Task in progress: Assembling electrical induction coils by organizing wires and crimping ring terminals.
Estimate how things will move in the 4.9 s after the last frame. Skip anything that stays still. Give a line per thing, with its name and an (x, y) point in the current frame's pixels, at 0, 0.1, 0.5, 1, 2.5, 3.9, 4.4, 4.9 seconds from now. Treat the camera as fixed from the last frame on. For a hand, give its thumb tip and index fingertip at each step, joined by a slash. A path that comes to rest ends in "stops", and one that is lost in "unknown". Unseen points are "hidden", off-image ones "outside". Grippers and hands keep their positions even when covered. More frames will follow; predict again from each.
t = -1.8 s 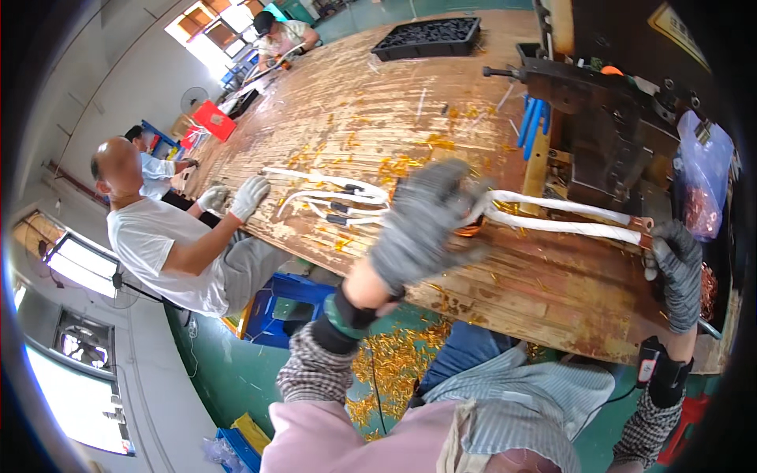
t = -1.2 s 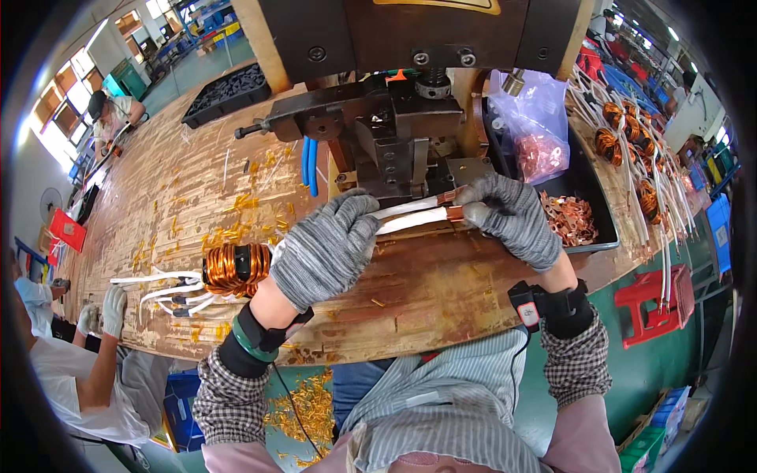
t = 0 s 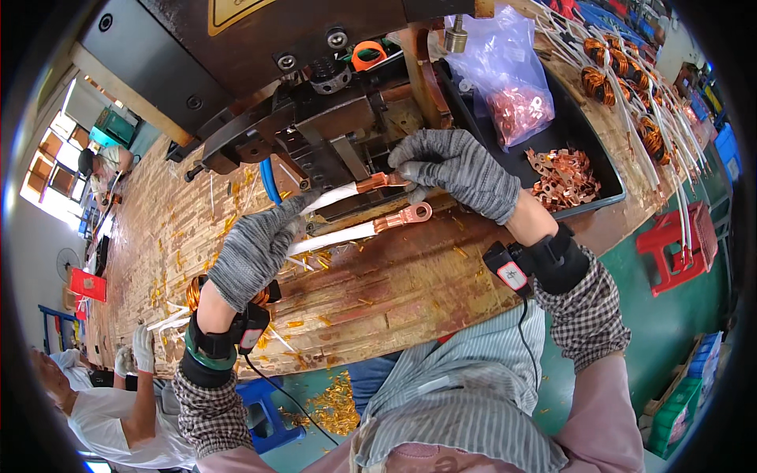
copper coil with white sleeved leads and ring terminals: (237, 291) (236, 292) (250, 290) (254, 288) (213, 307) (235, 314) (235, 310) (237, 308)
left hand: (290, 229)/(310, 194) (285, 228)/(306, 193) (283, 220)/(296, 192) (282, 220)/(291, 197) (301, 253)/(315, 224) (409, 284)/(406, 260) (413, 282)/(420, 257) (418, 293)/(419, 268)
right hand: (406, 173)/(395, 163) (400, 172)/(387, 162) (384, 167)/(375, 158) (387, 164)/(381, 159) (488, 199)/(474, 203) (462, 261)/(458, 276) (462, 262)/(458, 279) (467, 273)/(464, 287)

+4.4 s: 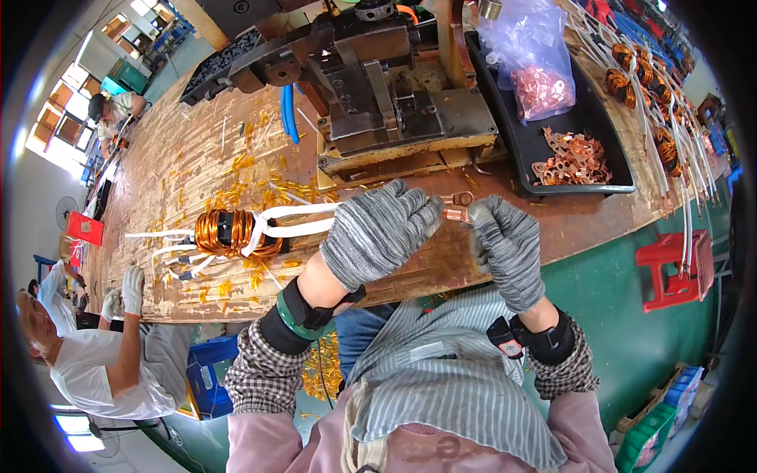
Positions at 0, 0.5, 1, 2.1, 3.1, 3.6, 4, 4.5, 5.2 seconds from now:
copper coil with white sleeved leads and ring terminals: (234, 233) (236, 233) (264, 223) (263, 232) (259, 237) (249, 241) (252, 234) (246, 218) (240, 218)
left hand: (423, 229)/(433, 204) (426, 241)/(430, 215) (454, 234)/(446, 222) (243, 199)/(234, 198) (237, 194)/(235, 200) (230, 204)/(225, 199) (252, 247)/(236, 205) (229, 212)/(232, 194) (244, 194)/(223, 190)
right hand: (476, 211)/(470, 230) (479, 224)/(473, 240) (520, 234)/(517, 213) (500, 204)/(489, 189) (482, 230)/(478, 220) (475, 246)/(463, 249) (474, 255)/(478, 264) (449, 289)/(459, 288) (433, 269)/(436, 262)

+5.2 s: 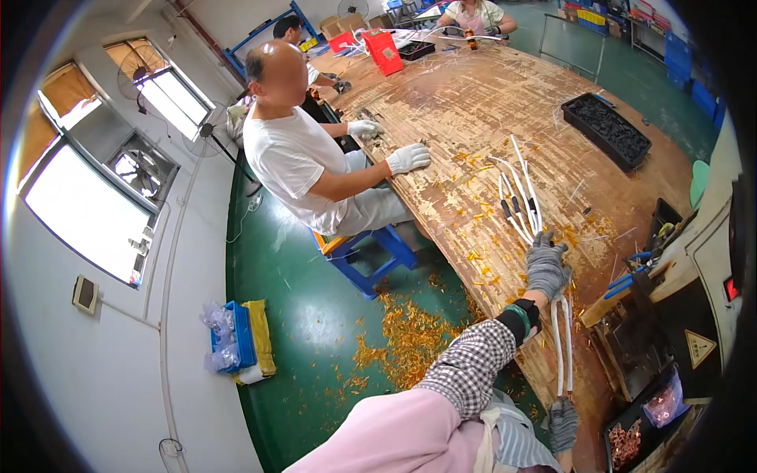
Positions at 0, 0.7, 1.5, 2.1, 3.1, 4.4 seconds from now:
copper coil with white sleeved leads and ring terminals: (549, 270) (560, 277) (550, 284) (572, 327) (566, 348) (547, 281)
left hand: (568, 272)/(562, 249) (578, 260)/(575, 251) (523, 182)/(539, 193) (527, 206)/(534, 207) (498, 235)/(500, 242) (499, 229)/(500, 226)
right hand: (557, 403)/(558, 400) (606, 357)/(612, 352) (537, 306)/(561, 290) (558, 373)/(581, 355) (553, 385)/(572, 365) (499, 260)/(508, 256)

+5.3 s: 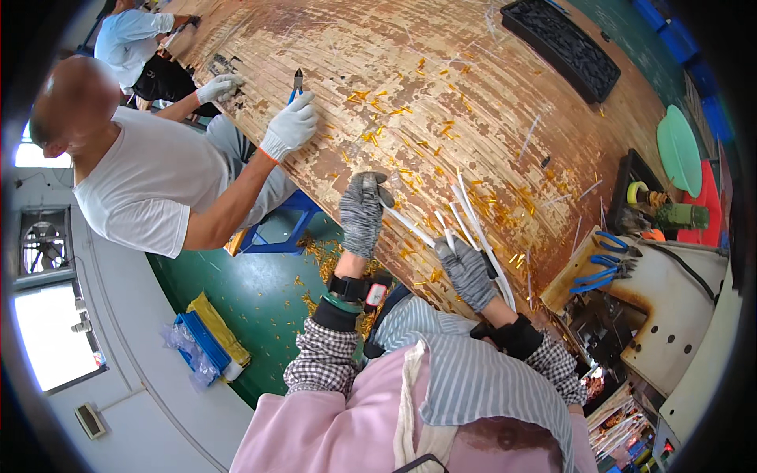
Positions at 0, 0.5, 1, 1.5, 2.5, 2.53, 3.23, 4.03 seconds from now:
copper coil with white sleeved leads and ring terminals: (497, 281) (502, 286) (481, 295) (477, 294) (473, 298) (473, 298) (476, 297) (480, 295)
left hand: (370, 176)/(385, 179) (349, 173)/(373, 172) (421, 237)/(432, 243) (418, 232)/(426, 231) (439, 226)/(438, 215) (439, 225)/(437, 215) (425, 206)/(429, 196) (423, 204)/(426, 195)
right hand: (440, 247)/(439, 246) (438, 249)/(442, 241) (464, 229)/(476, 220) (451, 232)/(453, 231) (442, 240)/(434, 254) (443, 241)/(435, 254) (447, 242)/(436, 250) (459, 254)/(462, 245)

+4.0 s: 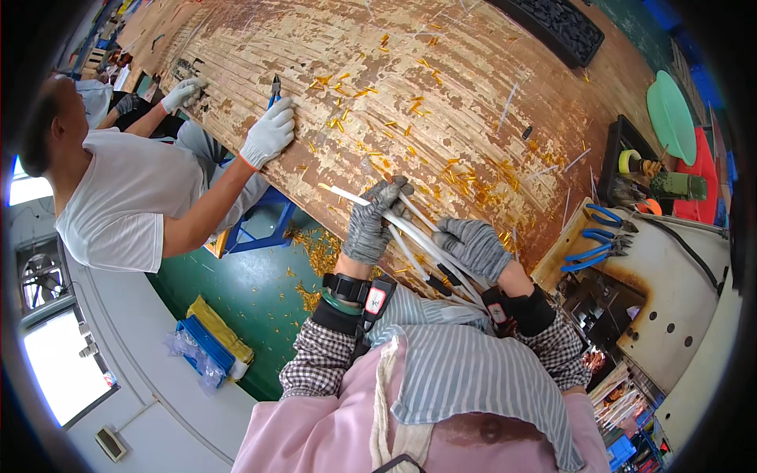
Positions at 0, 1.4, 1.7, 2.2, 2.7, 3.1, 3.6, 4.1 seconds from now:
left hand: (393, 190)/(398, 179) (370, 169)/(388, 168) (350, 158)/(382, 161) (253, 115)/(283, 110) (342, 159)/(352, 156) (328, 123)/(342, 134) (422, 218)/(430, 210) (425, 207)/(431, 205)
right hand: (438, 239)/(442, 228) (420, 245)/(430, 223) (406, 255)/(423, 245) (422, 240)/(430, 233) (419, 243)/(430, 233) (425, 239)/(435, 233) (429, 228)/(434, 230) (449, 212)/(448, 212)

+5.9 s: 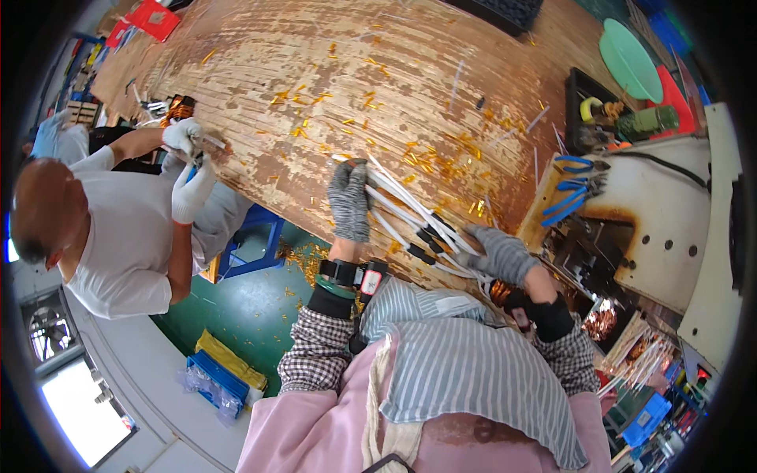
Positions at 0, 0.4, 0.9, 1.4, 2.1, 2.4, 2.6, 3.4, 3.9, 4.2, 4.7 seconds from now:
copper coil with white sleeved leads and ring terminals: (499, 290) (508, 292) (511, 299) (525, 307) (527, 302) (515, 297) (506, 296) (470, 394) (471, 422) (493, 443) (521, 459)
left hand: (362, 166)/(367, 163) (353, 163)/(352, 152) (369, 162)/(370, 152) (350, 215)/(353, 213) (445, 179)/(447, 205) (435, 179)/(436, 204) (429, 185)/(433, 208) (437, 278)/(446, 279) (470, 313)/(469, 301) (522, 360)/(529, 337) (592, 369)/(594, 358)
right hand: (459, 260)/(470, 228) (479, 292)/(484, 259) (453, 271)/(456, 249) (474, 267)/(477, 256) (517, 303)/(530, 270) (506, 320)/(527, 281) (496, 320)/(506, 269) (442, 405)/(471, 370) (446, 425)/(474, 400) (470, 437)/(491, 416) (492, 450)/(504, 434)

